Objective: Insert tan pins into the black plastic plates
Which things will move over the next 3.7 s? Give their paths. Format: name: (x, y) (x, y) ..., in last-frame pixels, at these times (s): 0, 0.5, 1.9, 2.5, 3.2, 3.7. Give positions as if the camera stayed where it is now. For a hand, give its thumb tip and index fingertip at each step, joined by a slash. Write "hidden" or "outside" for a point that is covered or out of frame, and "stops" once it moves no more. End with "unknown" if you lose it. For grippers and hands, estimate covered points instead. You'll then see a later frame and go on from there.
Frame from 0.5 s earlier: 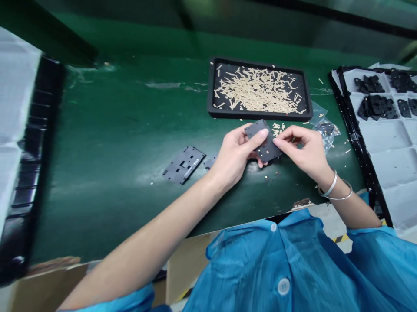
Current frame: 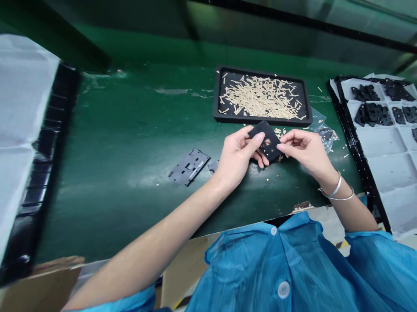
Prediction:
black plastic plate: (267, 142) (292, 41) (296, 53) stops
left hand: (273, 133)/(267, 141) (252, 125)/(255, 115) (273, 141)/(274, 147) (272, 144)/(270, 149) (268, 149)/(267, 156) (274, 146)/(267, 153)
right hand: (273, 148)/(281, 145) (302, 67)/(300, 66) (281, 146)/(283, 149) (273, 140)/(271, 144) (273, 145)/(271, 153) (292, 129)/(283, 131)

